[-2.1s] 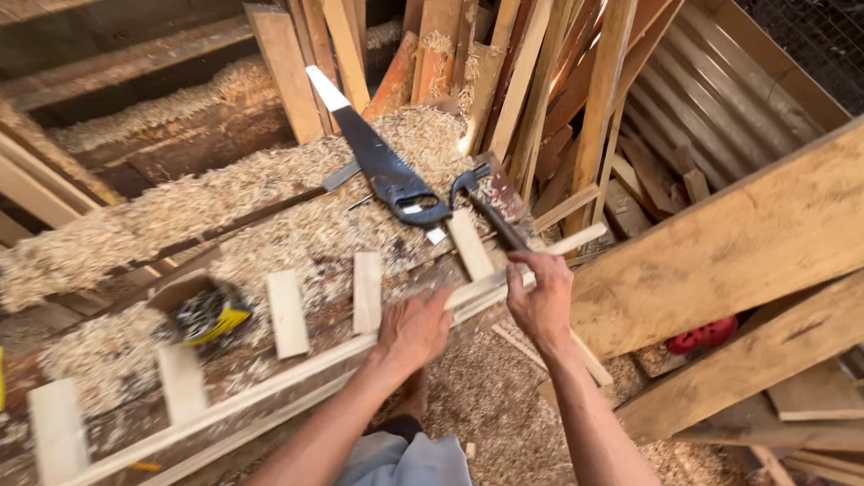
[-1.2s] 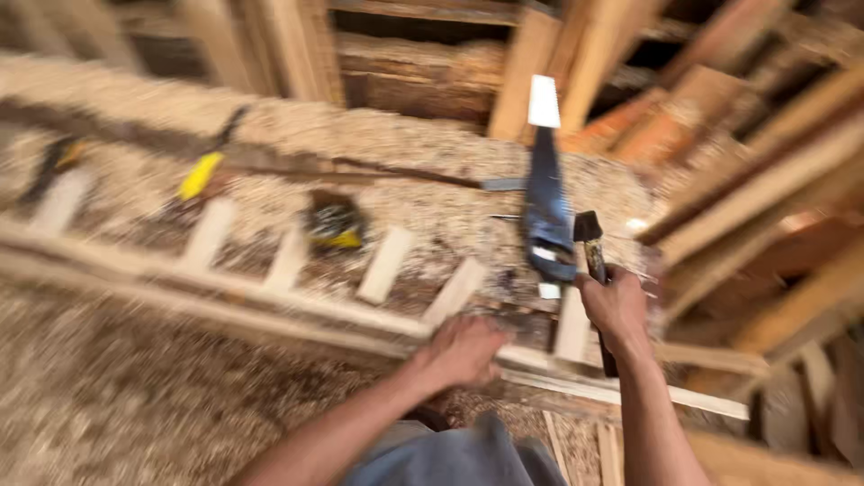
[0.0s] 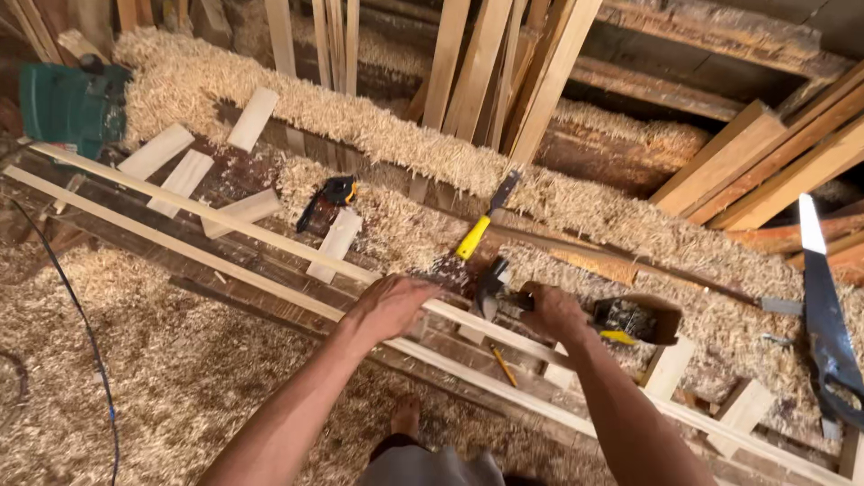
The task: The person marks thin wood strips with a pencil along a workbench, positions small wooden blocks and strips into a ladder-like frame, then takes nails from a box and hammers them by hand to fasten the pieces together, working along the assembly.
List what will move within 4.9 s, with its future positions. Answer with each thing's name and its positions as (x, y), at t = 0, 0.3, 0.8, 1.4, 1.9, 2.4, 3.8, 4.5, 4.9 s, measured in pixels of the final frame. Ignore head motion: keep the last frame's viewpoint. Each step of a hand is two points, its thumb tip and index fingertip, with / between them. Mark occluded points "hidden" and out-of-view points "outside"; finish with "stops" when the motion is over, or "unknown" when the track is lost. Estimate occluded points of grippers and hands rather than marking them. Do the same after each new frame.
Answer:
claw hammer: (514, 298) (519, 310) (527, 316) (527, 316) (527, 316) (521, 318) (434, 351) (456, 383) (459, 385)
long thin wood strip: (425, 302) (419, 311) (422, 319) (420, 315) (418, 315) (419, 320) (412, 316) (414, 310) (421, 309)
small metal nail: hidden hidden hidden hidden (423, 293) (413, 312) hidden (424, 317) (424, 317)
left hand: (414, 317)/(436, 289) (428, 325)/(444, 299) (402, 318)/(416, 301) (420, 325)/(433, 308) (424, 300)/(436, 291) (416, 313)/(428, 313) (430, 308)/(442, 314) (419, 322)/(433, 305) (423, 320)/(435, 303)
right hand: (524, 310)/(521, 294) (547, 317)/(542, 304) (612, 315)/(610, 314) (563, 282)/(562, 277) (435, 304)/(432, 299) (525, 326)/(528, 319) (428, 362)/(442, 358) (450, 381)/(466, 379) (451, 381)/(465, 381)

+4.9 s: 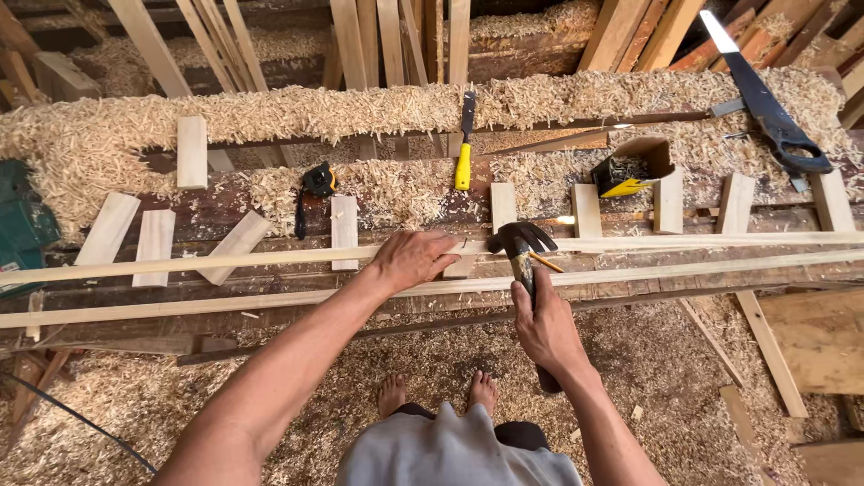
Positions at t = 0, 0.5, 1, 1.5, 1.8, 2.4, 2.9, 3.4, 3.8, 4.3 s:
claw hammer: (527, 281) (530, 266) (493, 239) (494, 241) (533, 251) (529, 263) (500, 267) (548, 256) (609, 246) (616, 239)
left hand: (454, 257)/(456, 239) (455, 255)/(455, 238) (457, 258)/(451, 242) (457, 260)/(454, 241) (459, 261)/(459, 242) (463, 258)/(455, 247) (462, 254)/(462, 235) (463, 263)/(455, 250) (465, 265)/(454, 246) (463, 260)/(444, 253)
right hand: (517, 282)/(525, 279) (507, 281)/(524, 282) (479, 250)/(491, 241) (479, 254)/(493, 243) (519, 261)/(524, 256) (512, 267)/(525, 260) (487, 275)/(498, 260) (522, 281)/(509, 290) (542, 280)/(533, 282) (551, 269)/(544, 272)

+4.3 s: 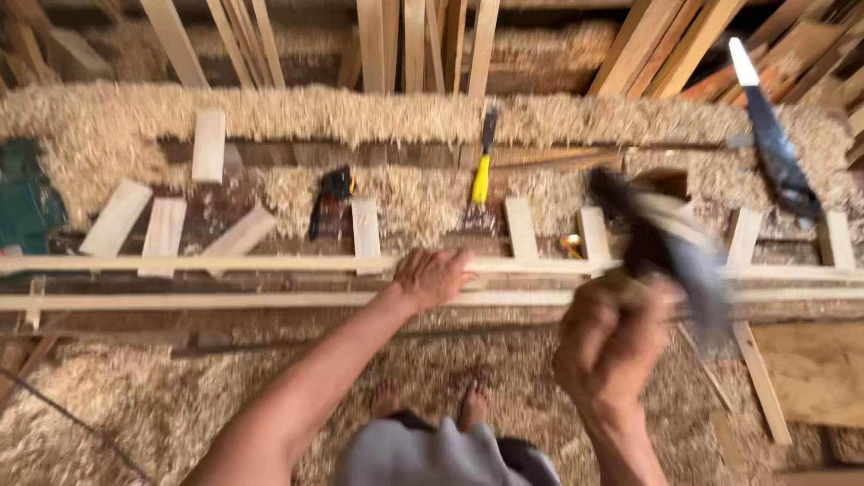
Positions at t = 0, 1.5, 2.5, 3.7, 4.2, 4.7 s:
claw hammer: (645, 270) (566, 292) stops
long thin wood strip: (456, 265) (474, 272) (489, 275) stops
left hand: (477, 274)/(458, 265) (497, 260)/(477, 256) (594, 239)/(590, 247) (575, 226)/(582, 235) (569, 213)/(579, 217) (541, 207)/(555, 209)
right hand: (581, 296)/(570, 297) (531, 255)/(538, 253) (646, 188)/(634, 189) (643, 192)/(635, 192) (578, 222)/(574, 229) (574, 215)/(569, 219)

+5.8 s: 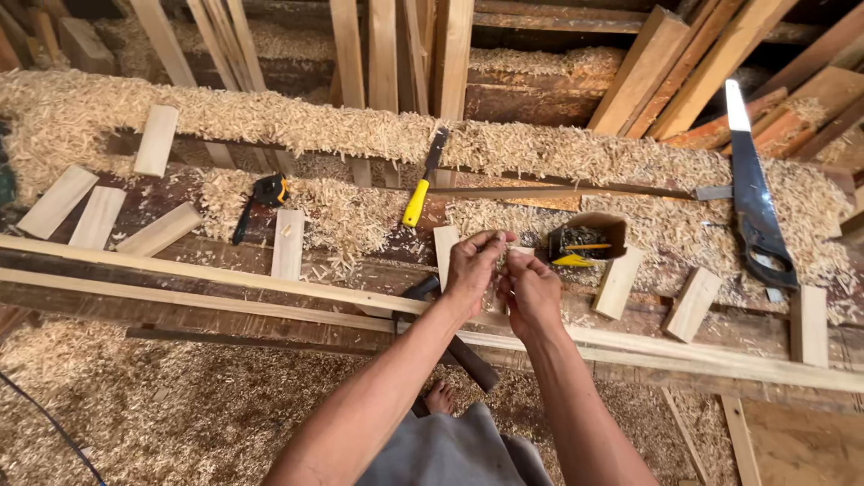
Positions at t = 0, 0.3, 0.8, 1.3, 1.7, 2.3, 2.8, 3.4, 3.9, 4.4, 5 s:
claw hammer: (456, 346) (456, 346) (442, 331) (466, 321) (538, 306) (544, 322) stops
long thin wood strip: (401, 304) (401, 304) (401, 304) (401, 304) (401, 304) (394, 308) (403, 285) (379, 269) (389, 282) (405, 295) (412, 280)
small wooden block: (447, 254) (447, 254) (447, 254) (447, 254) (447, 254) (453, 258) (481, 308) (422, 355) (444, 335) (495, 356) (504, 314)
few small metal nails: (505, 247) (469, 229) (401, 237) (404, 231) (400, 226) (423, 264) hidden hidden hidden hidden hidden
left hand: (501, 239)/(512, 240) (475, 230)/(481, 239) (401, 240)/(411, 238) (402, 233)/(408, 248) (402, 233)/(411, 242) (420, 262)/(427, 263) (445, 255)/(446, 248) (379, 237)/(393, 237) (396, 252)/(409, 244) (458, 270)/(469, 262) (466, 289)/(464, 291)
right hand: (514, 253)/(510, 261) (502, 259)/(492, 279) (464, 369)/(455, 358) (471, 338)/(483, 329) (533, 328)/(549, 326) (455, 294)/(481, 276) (494, 340)/(517, 323) (433, 360)/(438, 343) (456, 337)/(463, 328) (499, 355)/(512, 343) (501, 320)/(500, 309)

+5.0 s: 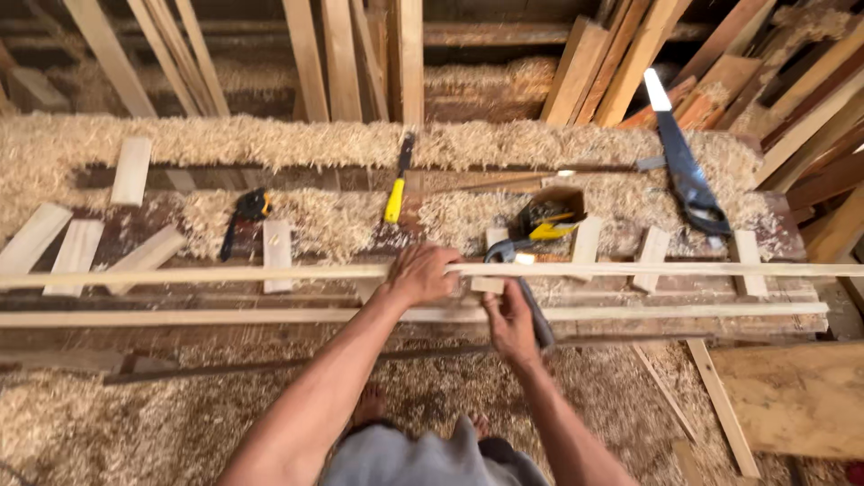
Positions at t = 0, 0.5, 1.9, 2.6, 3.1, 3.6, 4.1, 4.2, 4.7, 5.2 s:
claw hammer: (525, 297) (525, 297) (525, 297) (520, 293) (547, 332) (509, 238) (500, 243) (499, 244) (502, 238) (522, 242)
few small metal nails: hidden hidden hidden hidden hidden hidden hidden hidden (469, 248) (481, 267)
left hand: (449, 274)/(447, 277) (464, 280)/(465, 277) (469, 285)/(469, 274) (468, 296)/(467, 283) (468, 291)/(467, 286) (472, 290)/(469, 285) (468, 229)/(462, 199) (473, 232)/(465, 196) (467, 244)/(468, 251) (479, 266)/(482, 261)
right hand: (485, 294)/(483, 286) (481, 280)/(475, 272) (482, 284)/(477, 278) (519, 300)/(540, 301) (557, 358)/(566, 362) (484, 255)/(489, 259) (472, 256)/(478, 250) (470, 258)/(478, 254) (473, 251)/(483, 250) (500, 242)/(503, 255)

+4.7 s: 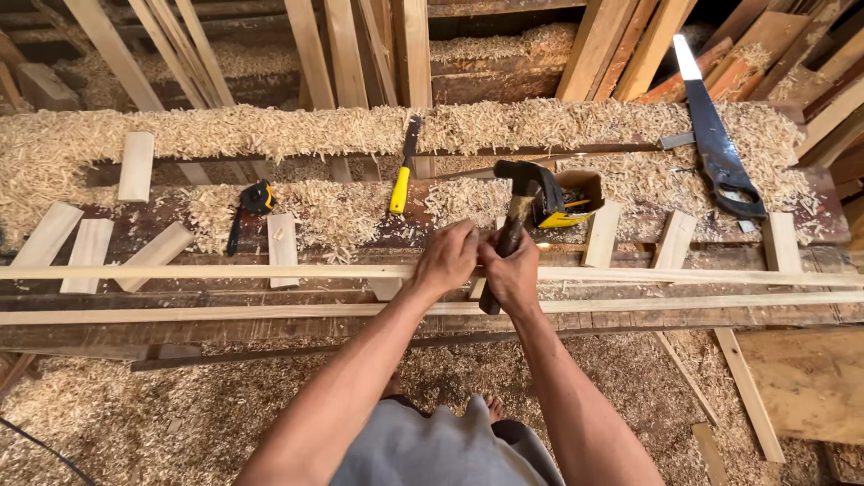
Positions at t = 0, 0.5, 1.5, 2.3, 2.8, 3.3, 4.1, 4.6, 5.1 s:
claw hammer: (510, 229) (533, 234) (530, 303) (543, 309) (538, 319) (542, 317) (529, 312) (543, 308) (548, 296)
few small metal nails: (478, 238) (490, 258) (495, 268) (494, 270) (494, 274) (494, 274) (494, 274) (494, 274) hidden
left hand: (475, 234)/(477, 240) (488, 257)/(491, 251) (484, 272)/(492, 274) (485, 276)/(487, 281) (482, 286)/(475, 274) (481, 281)/(465, 278) stops
right hand: (481, 242)/(491, 241) (510, 233)/(512, 245) (527, 315)/(533, 304) (532, 321)/(541, 311) (529, 325)/(538, 322) (533, 322)/(540, 320) (533, 324)/(533, 316) (544, 341)/(549, 322) (544, 318)/(541, 326)

